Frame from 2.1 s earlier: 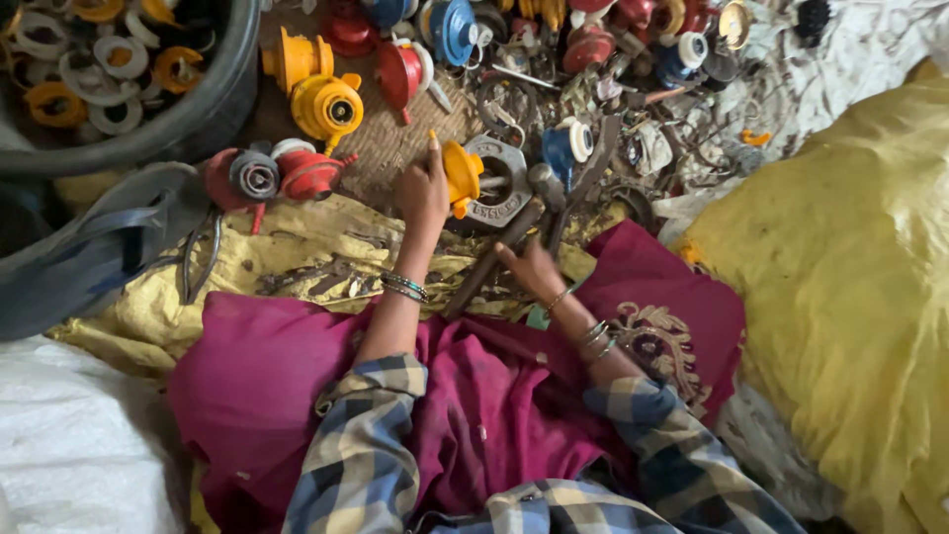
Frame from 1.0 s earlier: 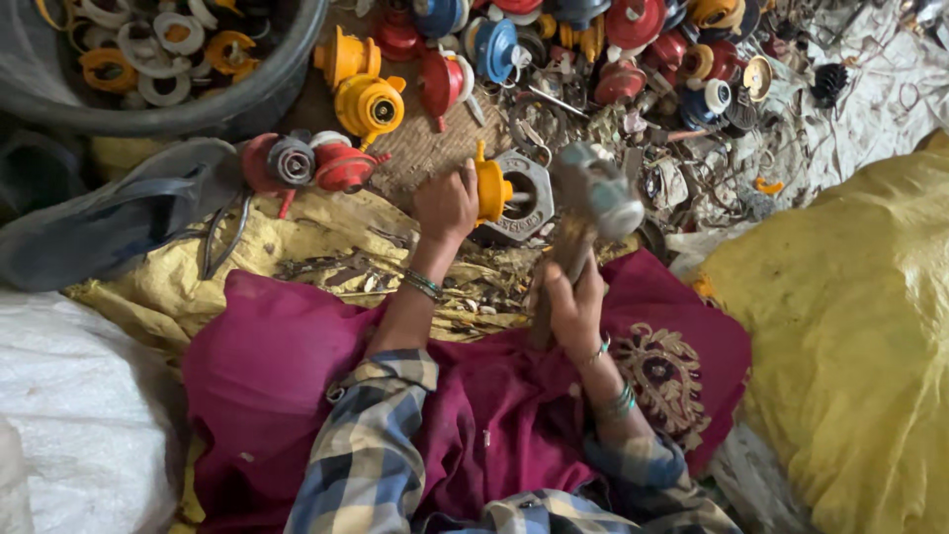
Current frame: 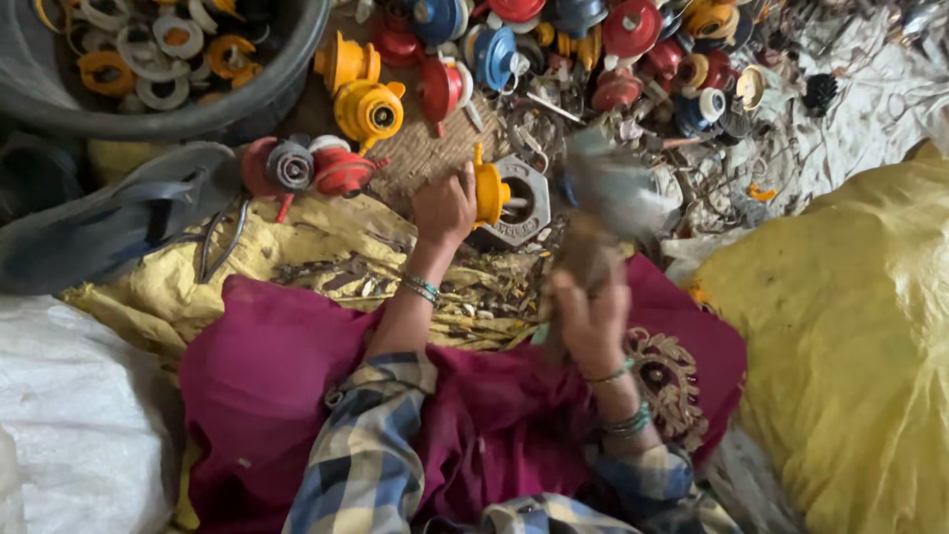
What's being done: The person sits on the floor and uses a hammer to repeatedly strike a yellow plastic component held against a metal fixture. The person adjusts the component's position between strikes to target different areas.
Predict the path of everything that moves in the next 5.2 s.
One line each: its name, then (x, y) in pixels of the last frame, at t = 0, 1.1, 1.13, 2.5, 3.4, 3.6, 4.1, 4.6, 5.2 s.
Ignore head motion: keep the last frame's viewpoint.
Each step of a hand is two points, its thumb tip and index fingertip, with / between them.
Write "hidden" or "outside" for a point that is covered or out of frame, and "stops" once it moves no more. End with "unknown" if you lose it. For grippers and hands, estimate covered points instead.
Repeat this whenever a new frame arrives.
hammer with wooden handle: (596, 231) (620, 234) (650, 236) (589, 243) (591, 244) (774, 264) (817, 257) (533, 254) (530, 269)
left hand: (470, 166)/(464, 185) (466, 168)/(457, 190) (466, 169)/(457, 191) (453, 176)/(447, 185) (457, 175)/(448, 184) (458, 177)/(450, 182) (463, 181)/(454, 189) (458, 169)/(449, 184) (456, 164)/(444, 168)
right hand: (561, 277)/(572, 254) (581, 290)/(584, 273) (596, 289)/(599, 271) (553, 287)/(560, 256) (571, 297)/(578, 278) (612, 292)/(610, 268) (660, 302)/(672, 270) (529, 290)/(531, 290) (526, 289)/(521, 293)

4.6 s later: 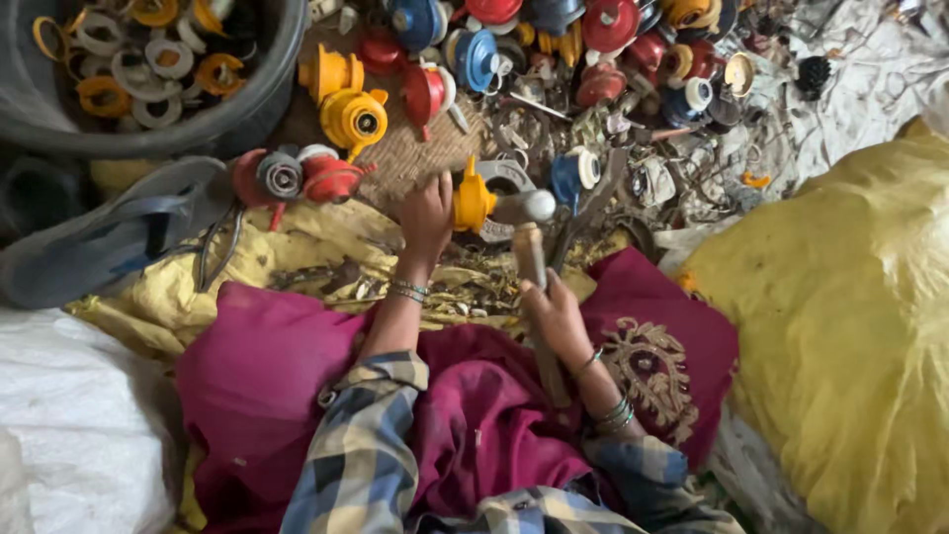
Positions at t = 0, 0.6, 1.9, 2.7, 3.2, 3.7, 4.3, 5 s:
hammer with wooden handle: (529, 252) (529, 268) (514, 230) (576, 217) (536, 228) (556, 223) (575, 223) (531, 254)
left hand: (452, 172)/(445, 187) (449, 167)/(438, 172) (443, 161)/(444, 179) (448, 160)/(448, 181) (446, 159)/(447, 184) (448, 163)/(448, 184) (448, 163)/(447, 182) (466, 177)/(451, 168)
right hand: (527, 289)/(530, 288) (525, 288)/(521, 292) (523, 267)/(529, 243) (564, 259)/(569, 247) (542, 270)/(542, 257) (550, 244)/(557, 226) (554, 241)/(558, 233) (531, 275)/(528, 283)

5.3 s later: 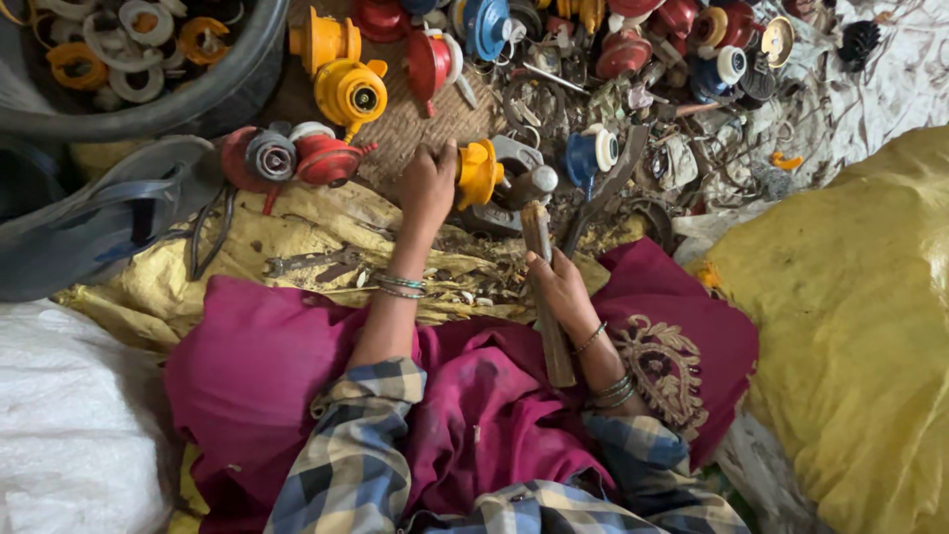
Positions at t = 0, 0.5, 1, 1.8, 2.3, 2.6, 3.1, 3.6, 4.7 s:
hammer with wooden handle: (537, 237) (590, 224) (533, 222) (636, 200) (562, 218) (865, 251) (848, 200) (616, 198) (534, 220)
right hand: (533, 256)/(532, 257) (578, 271)/(575, 253) (534, 253)/(539, 244) (606, 260)/(593, 261) (562, 260)/(564, 262) (762, 302)/(652, 261) (750, 268)/(712, 239) (612, 259)/(599, 260) (534, 255)/(546, 254)

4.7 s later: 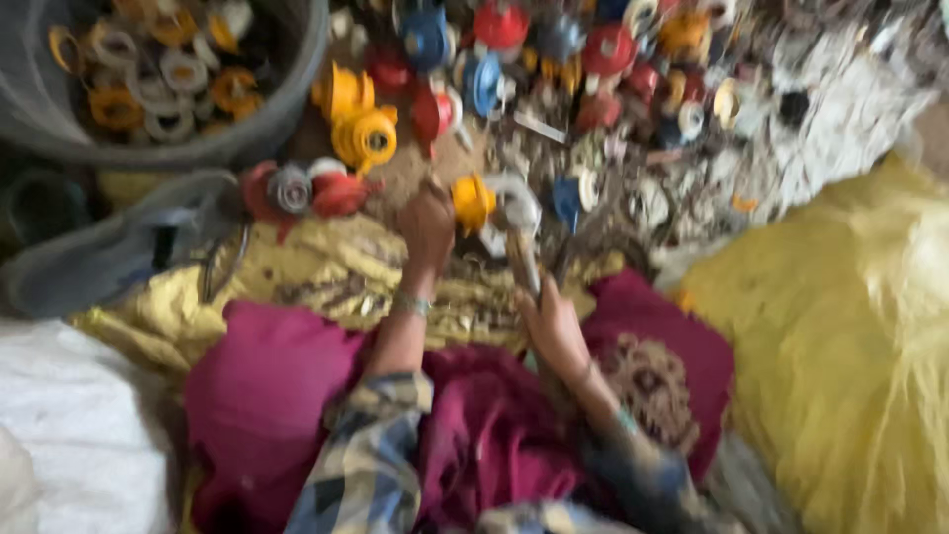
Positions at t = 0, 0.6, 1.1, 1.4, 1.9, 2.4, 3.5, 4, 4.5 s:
hammer with wooden handle: (522, 255) (533, 276) (527, 278) (537, 278) (517, 271) (556, 259) (611, 238) (828, 278) (813, 231)
yellow gas regulator: (472, 202) (467, 217) (468, 222) (476, 221) (469, 218) (474, 215) (488, 212) stops
left hand: (441, 179)/(440, 193) (435, 182)/(434, 208) (439, 183)/(428, 220) (446, 181)/(438, 217) (448, 182)/(442, 212) (443, 183)/(442, 206) (457, 177)/(458, 207) stops
right hand: (524, 287)/(534, 287) (532, 294)/(530, 305) (521, 303)/(522, 300) (526, 313)/(532, 299) (511, 306)/(527, 299) (550, 289)/(552, 273) (582, 270)/(580, 255) (732, 301)/(710, 276) (758, 285)/(685, 261)

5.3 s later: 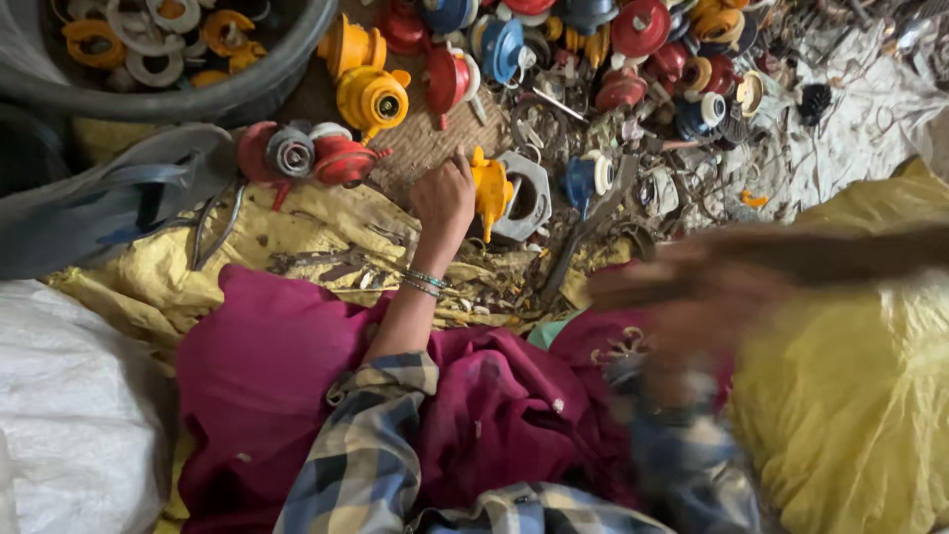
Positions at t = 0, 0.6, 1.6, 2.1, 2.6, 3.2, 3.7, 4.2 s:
hammer with wooden handle: (830, 260) (855, 249) (550, 242) (581, 230) (542, 254) (530, 260) stops
yellow gas regulator: (491, 190) (487, 185) (485, 180) (490, 187) (469, 189) (461, 189) (450, 194) (461, 193)
left hand: (463, 150)/(458, 182) (456, 152)/(448, 182) (459, 149)/(448, 176) (460, 150)/(453, 180) (443, 147)/(429, 187) (443, 153)/(430, 175) (425, 154)/(421, 198) (438, 157)/(424, 187)
right hand: (698, 275)/(670, 259) (746, 299)/(718, 275) (548, 275)/(558, 270) (574, 244)/(577, 241) (537, 274)/(531, 287) (522, 278)/(520, 289) stops

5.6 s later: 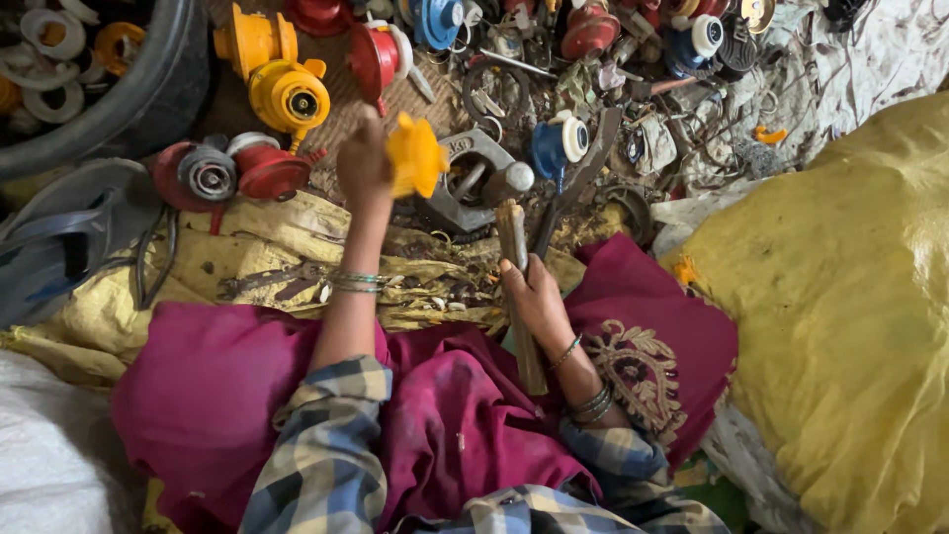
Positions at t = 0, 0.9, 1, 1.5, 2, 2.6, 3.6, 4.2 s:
hammer with wooden handle: (513, 240) (515, 241) (519, 239) (654, 209) (550, 229) (523, 206) (772, 161) (637, 169)
yellow gas regulator: (415, 156) (437, 163) (445, 167) (468, 163) (472, 160) (467, 158) stops
left hand: (365, 106)/(385, 144) (405, 117)/(407, 151) (412, 123)/(411, 149) (430, 119)/(429, 153) (428, 118)/(429, 149) stops
right hand: (506, 263)/(517, 272) (508, 269)/(511, 270) (511, 269)/(512, 268) (602, 269)/(598, 235) (543, 249)/(553, 247) (529, 220)/(531, 224) (654, 245)/(660, 217) (618, 229)/(608, 225)

